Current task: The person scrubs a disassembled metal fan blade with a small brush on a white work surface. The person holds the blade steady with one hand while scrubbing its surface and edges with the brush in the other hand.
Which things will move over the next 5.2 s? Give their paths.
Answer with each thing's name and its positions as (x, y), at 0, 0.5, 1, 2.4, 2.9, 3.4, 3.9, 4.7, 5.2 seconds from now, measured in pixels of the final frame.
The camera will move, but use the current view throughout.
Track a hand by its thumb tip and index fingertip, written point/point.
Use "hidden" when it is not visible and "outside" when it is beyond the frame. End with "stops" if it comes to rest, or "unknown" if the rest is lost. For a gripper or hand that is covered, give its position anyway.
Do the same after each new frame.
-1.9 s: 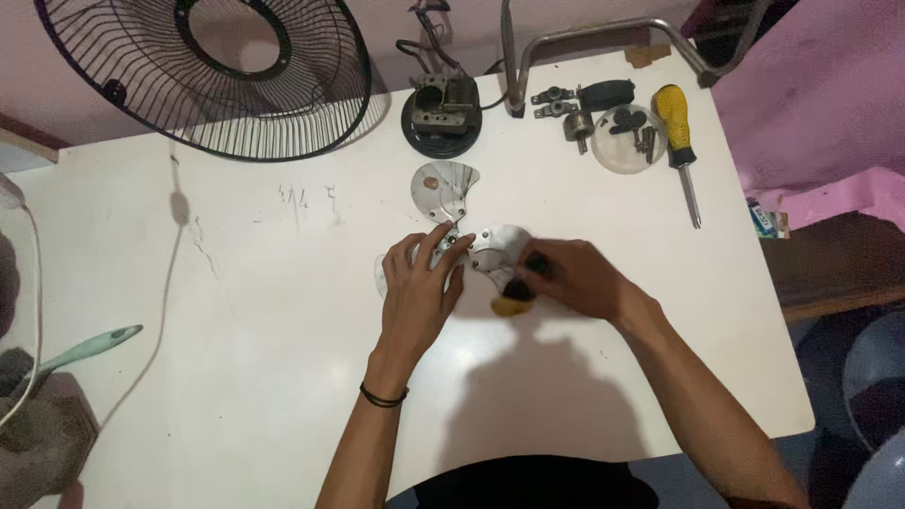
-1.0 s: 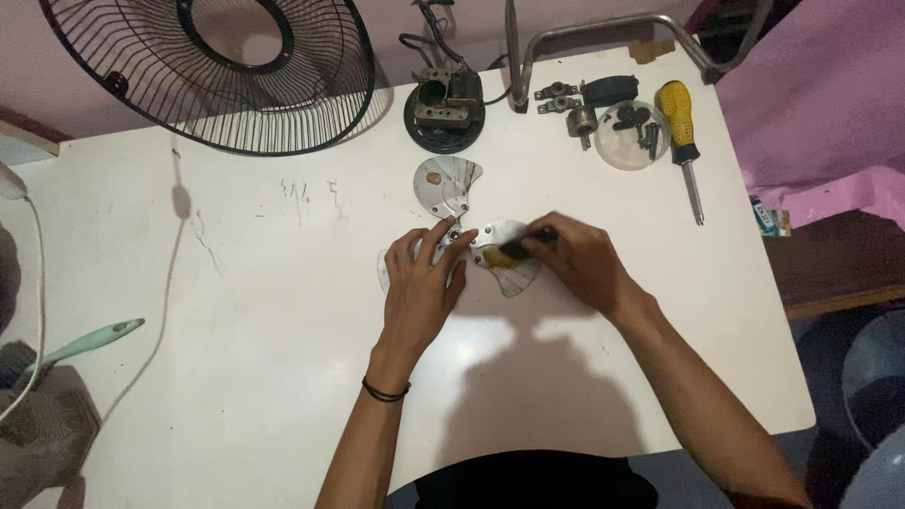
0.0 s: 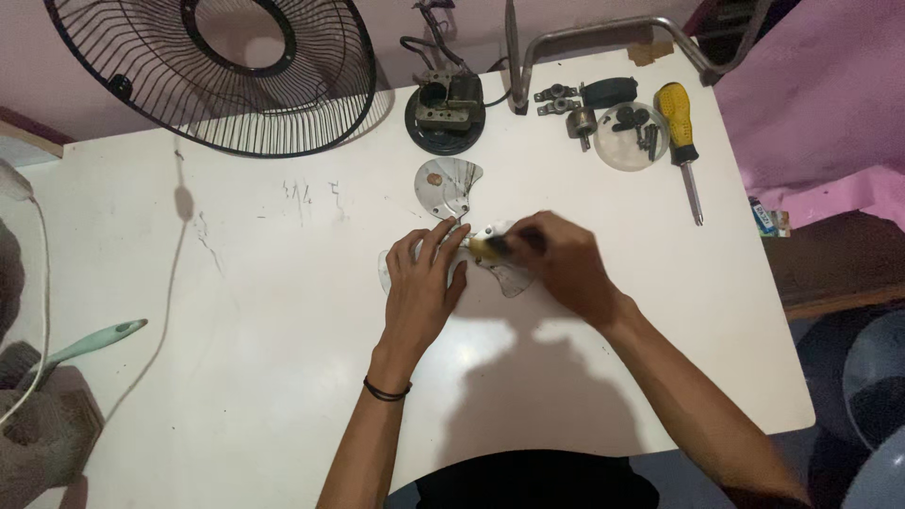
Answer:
three-bladed metal fan blade: (454, 240) (453, 238) (453, 239) (462, 241) (462, 241) (462, 241) (466, 236) (459, 258) (468, 259)
small black brush with yellow bristles: (502, 245) (493, 247) (507, 234) (510, 344) (485, 487) (533, 281) (538, 233) (573, 200) (548, 218)
left hand: (464, 269)/(465, 227) (463, 271)/(462, 226) (461, 270)/(463, 230) (490, 222)/(494, 190) (568, 151)/(582, 134) (497, 201)/(509, 182) (474, 236)/(484, 213) (464, 228)/(463, 158) (454, 241)/(440, 191)
right hand: (509, 241)/(517, 233) (500, 247)/(509, 238) (513, 230)/(522, 226) (509, 342)/(510, 327) (479, 493)/(468, 481) (533, 260)/(525, 264) (547, 219)/(549, 215) (592, 182)/(584, 192) (564, 204)/(559, 213)

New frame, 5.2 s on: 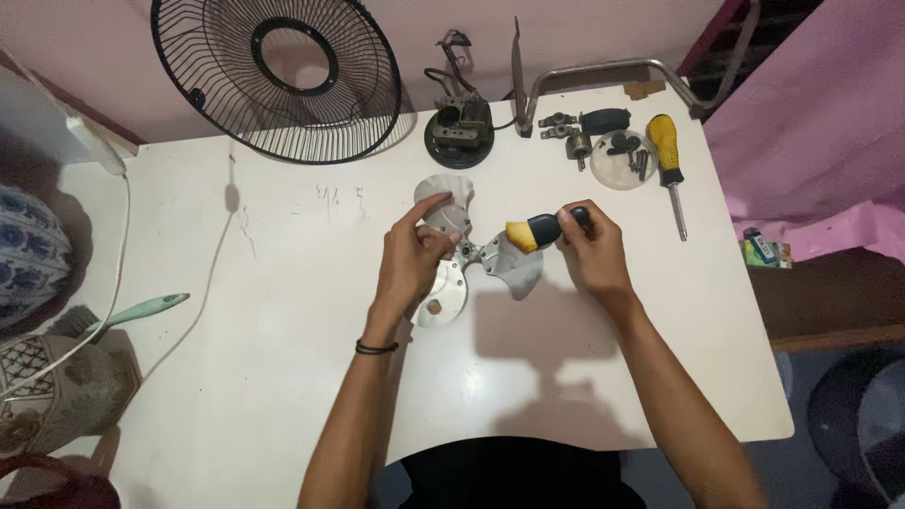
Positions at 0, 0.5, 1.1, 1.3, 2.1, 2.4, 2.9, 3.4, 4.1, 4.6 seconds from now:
small black brush with yellow bristles: (546, 228) (525, 241) (523, 240) (516, 240) (510, 259) (505, 271) (507, 267) (516, 268) (521, 257) (503, 269)
left hand: (459, 240)/(450, 197) (453, 250)/(451, 238) (472, 259)/(469, 241) (479, 264)/(480, 245) (469, 269)/(477, 245) (470, 268)/(478, 244) (468, 271)/(481, 247) (465, 272)/(482, 247) (466, 274)/(482, 249) (466, 284)/(477, 243)
right hand: (559, 215)/(556, 224) (536, 234)/(537, 232) (532, 239)/(535, 231) (524, 243)/(530, 232) (516, 261)/(521, 244) (510, 271)/(510, 254) (511, 269)/(514, 250) (515, 269)/(519, 255) (525, 261)/(530, 245) (507, 277)/(509, 258)

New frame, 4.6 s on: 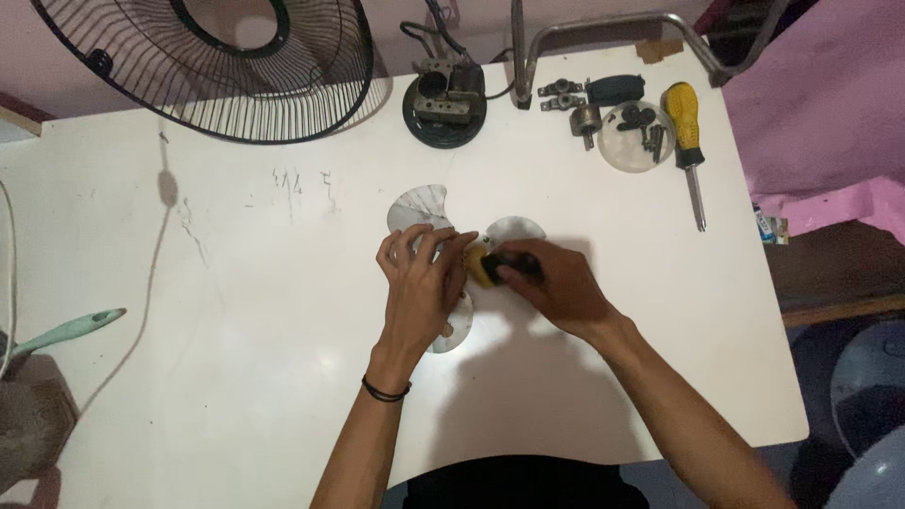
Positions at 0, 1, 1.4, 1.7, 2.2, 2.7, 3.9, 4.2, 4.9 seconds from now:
small black brush with yellow bristles: (499, 266) (511, 256) (533, 229) (529, 233) (525, 236) (524, 243) (521, 237) (513, 252) (511, 248)
left hand: (458, 286)/(471, 239) (468, 269)/(474, 241) (470, 271)/(478, 244) (467, 273)/(477, 244) stops
right hand: (504, 276)/(505, 253) (513, 253)/(516, 235) (536, 229)/(539, 215) (534, 230)/(534, 216) (531, 235)/(533, 221) (527, 244)/(527, 226) (528, 244)/(526, 224) (515, 261)/(514, 240) (513, 256)/(513, 236)

